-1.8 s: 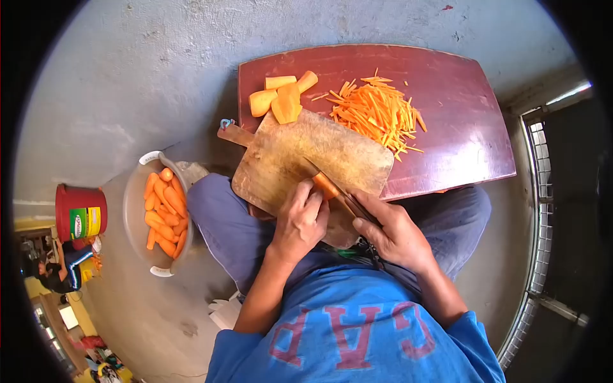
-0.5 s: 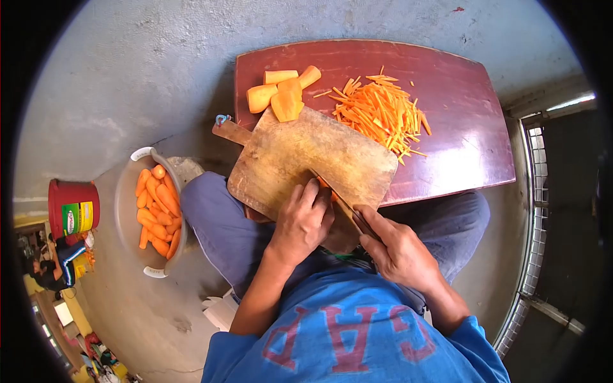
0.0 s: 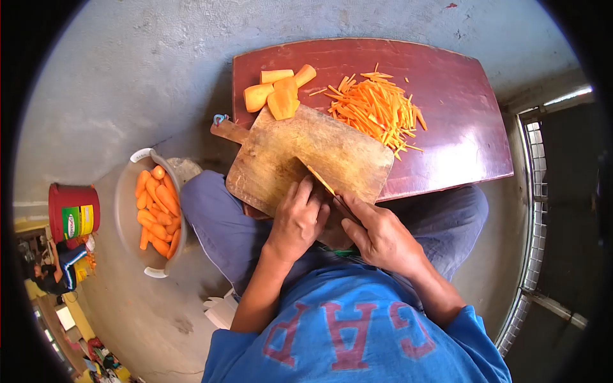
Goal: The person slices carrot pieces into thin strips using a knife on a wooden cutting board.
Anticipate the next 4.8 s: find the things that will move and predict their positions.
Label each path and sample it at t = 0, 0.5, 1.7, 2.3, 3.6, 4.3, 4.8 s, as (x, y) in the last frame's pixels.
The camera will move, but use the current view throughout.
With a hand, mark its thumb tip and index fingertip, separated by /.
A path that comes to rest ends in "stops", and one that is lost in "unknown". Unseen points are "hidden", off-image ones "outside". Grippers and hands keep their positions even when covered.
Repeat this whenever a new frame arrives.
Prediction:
cleaver knife with dark patterned blade: (328, 190) (329, 194) (325, 201) (322, 197) (330, 198) (377, 111) (409, 127)
small batch of carrot slices and strips: (320, 184) (323, 186) (321, 188) (318, 188) (321, 181) (380, 101) hidden
left hand: (324, 208)/(323, 191) (323, 206)/(325, 187) (309, 208)/(316, 189) (310, 211)/(312, 195) (294, 194)/(295, 189) (354, 131)/(348, 112) (381, 97)/(380, 72)
right hand: (347, 231)/(342, 199) (349, 230)/(343, 197) (349, 237)/(344, 207) (345, 235)/(340, 203) (353, 233)/(346, 202) (402, 158)/(401, 127) (414, 166)/(416, 144)

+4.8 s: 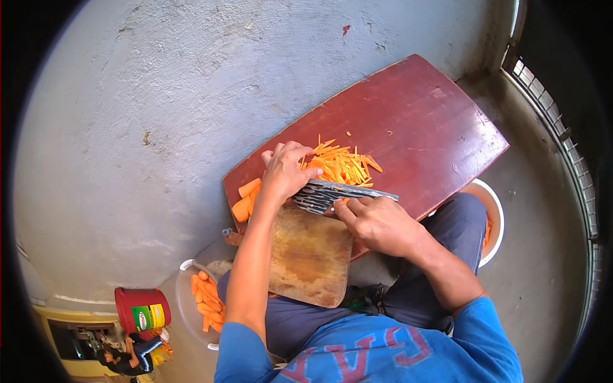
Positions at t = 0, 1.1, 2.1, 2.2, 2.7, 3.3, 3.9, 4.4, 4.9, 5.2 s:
cleaver knife with dark patterned blade: (330, 196) (310, 221) (309, 266) (308, 266) (305, 273) (299, 265) (293, 265) (287, 259) (288, 263) (287, 265)
stack of broad carrot slices: hidden (265, 212) (295, 263) (296, 262) (291, 256) (300, 258) (299, 260) (297, 262) (295, 265) (289, 262)
left hand: (318, 173)/(309, 152) (267, 212)/(259, 198) (307, 275)/(290, 260) (308, 276)/(292, 260) (305, 270)/(290, 253) (306, 270)/(291, 252) (305, 270)/(289, 253) (302, 272)/(289, 256) stops
right hand: (353, 225)/(343, 207) (337, 248)/(328, 232) (325, 288)/(325, 270) (327, 290)/(325, 270) (326, 303)/(318, 275) (317, 290)/(311, 270) (311, 289)/(307, 271) (305, 280)/(302, 263) (307, 288)/(303, 269) (306, 286)/(297, 265)

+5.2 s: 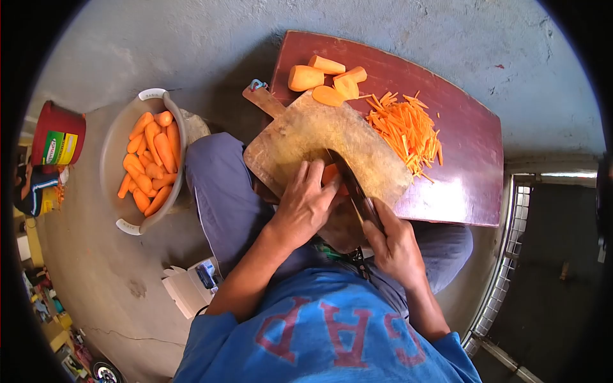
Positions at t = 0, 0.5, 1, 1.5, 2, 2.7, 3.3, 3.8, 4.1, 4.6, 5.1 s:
cleaver knife with dark patterned blade: (352, 186) (350, 178) (344, 181) (347, 181) (341, 180) (337, 176) (335, 177) (339, 188) (341, 191) (330, 175) (336, 186)
left hand: (337, 195)/(340, 174) (332, 196)/(341, 174) (331, 195)/(338, 172) (328, 195)/(336, 174) (324, 193)/(332, 176) (318, 195)/(326, 184) (315, 193)/(324, 186) (315, 193)/(324, 183) (315, 194)/(324, 183) (314, 195)/(323, 183) (316, 196)/(321, 187)
right hand: (366, 223)/(367, 194) (364, 217)/(364, 188) (357, 222)/(359, 194) (362, 223)/(363, 193) (353, 217)/(355, 191) (354, 217)/(354, 191) (353, 218)/(353, 195) (353, 225)/(352, 199) (354, 226)/(353, 199) (346, 213)/(346, 188) (352, 225)/(350, 197)

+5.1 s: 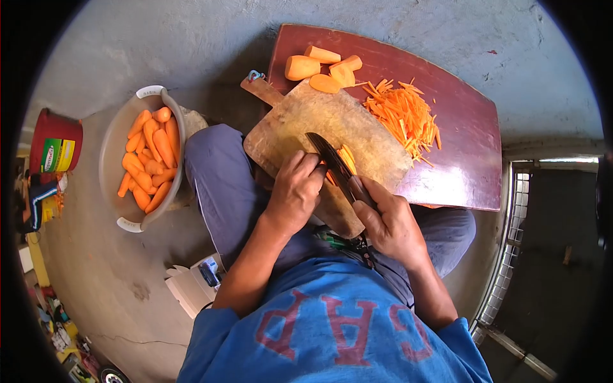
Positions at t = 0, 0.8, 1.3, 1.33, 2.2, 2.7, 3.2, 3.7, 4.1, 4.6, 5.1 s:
cleaver knife with dark patterned blade: (337, 168) (333, 168) (337, 171) (336, 170) (354, 170) (438, 110) (451, 118) (383, 138) (377, 138) (376, 138) (376, 184)
stack of broad carrot slices: (342, 163) (343, 161) (341, 160) (341, 160) (357, 159) hidden hidden hidden hidden hidden hidden
oval carrot slice: (325, 83) (325, 83) (325, 83) (325, 83) (325, 83) (325, 83) (325, 83) (325, 83) (330, 81) (333, 169) (344, 164)
left hand: (317, 181)/(322, 172) (311, 181)/(317, 177) (316, 176)/(318, 172) (316, 176)/(317, 172) (301, 151)/(301, 147) (322, 162)/(322, 157) (334, 153)/(330, 151) (334, 148)/(329, 147) (341, 89)/(341, 75) (337, 153)/(337, 138) (341, 176)/(352, 166)
right hand: (356, 206)/(352, 178) (351, 207)/(349, 181) (353, 207)/(350, 181) (352, 206)/(348, 180) (363, 201)/(358, 178) (443, 129)/(437, 118) (469, 138)/(457, 121) (399, 154)/(384, 152) (395, 150)/(382, 147) (395, 151)/(386, 153) (380, 226)/(387, 194)

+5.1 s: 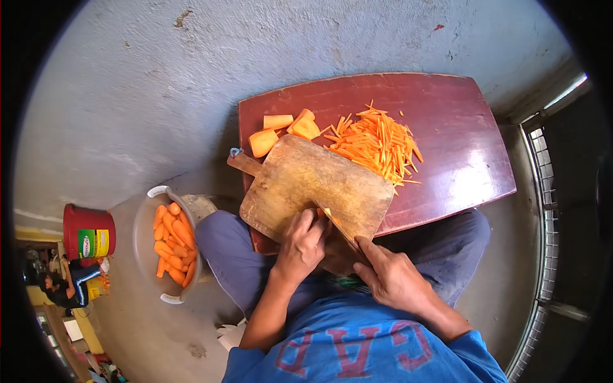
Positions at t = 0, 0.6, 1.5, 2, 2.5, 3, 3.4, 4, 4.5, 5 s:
cleaver knife with dark patterned blade: (343, 233) (329, 216) (336, 230) (336, 236) (329, 229) (318, 215) (321, 225) (316, 224) (323, 235) (319, 238)
left hand: (321, 230)/(328, 218) (320, 228)/(325, 217) (320, 235)/(325, 214) (316, 236)/(324, 217) (317, 235)/(324, 217) (315, 235)/(323, 218) (312, 243)/(317, 231) (312, 246)/(317, 234) (309, 246)/(314, 234) (310, 248)/(312, 232)
right hand: (357, 269)/(357, 239) (345, 254)/(347, 237) (355, 271)/(356, 247) (352, 272)/(349, 245) (346, 265)/(344, 238) (340, 257)/(338, 232) (342, 263)/(340, 239) (340, 265)/(336, 239) (341, 275)/(343, 254) (340, 276)/(340, 253)

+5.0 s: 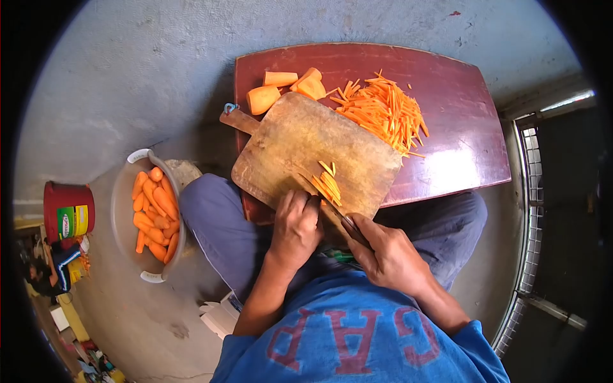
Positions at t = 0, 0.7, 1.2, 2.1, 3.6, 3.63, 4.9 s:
cleaver knife with dark patterned blade: (328, 205) (327, 211) (424, 114) (420, 138) (405, 139) (405, 139) (354, 205)
thick sliced carrot piece: (310, 88) (310, 88) (310, 88) (310, 88) (324, 97) (325, 97) (327, 191)
left hand: (312, 217)/(316, 198) (306, 208)/(305, 207) (305, 205)/(305, 208) (380, 84)/(381, 75) (321, 104)/(328, 86) (321, 103)/(328, 87) (321, 206)/(329, 196)
right hand: (350, 248)/(351, 222) (353, 247)/(349, 224) (434, 136)/(434, 133) (424, 180)/(428, 152) (418, 177)/(419, 160) (418, 177)/(419, 160) (381, 246)/(379, 218)

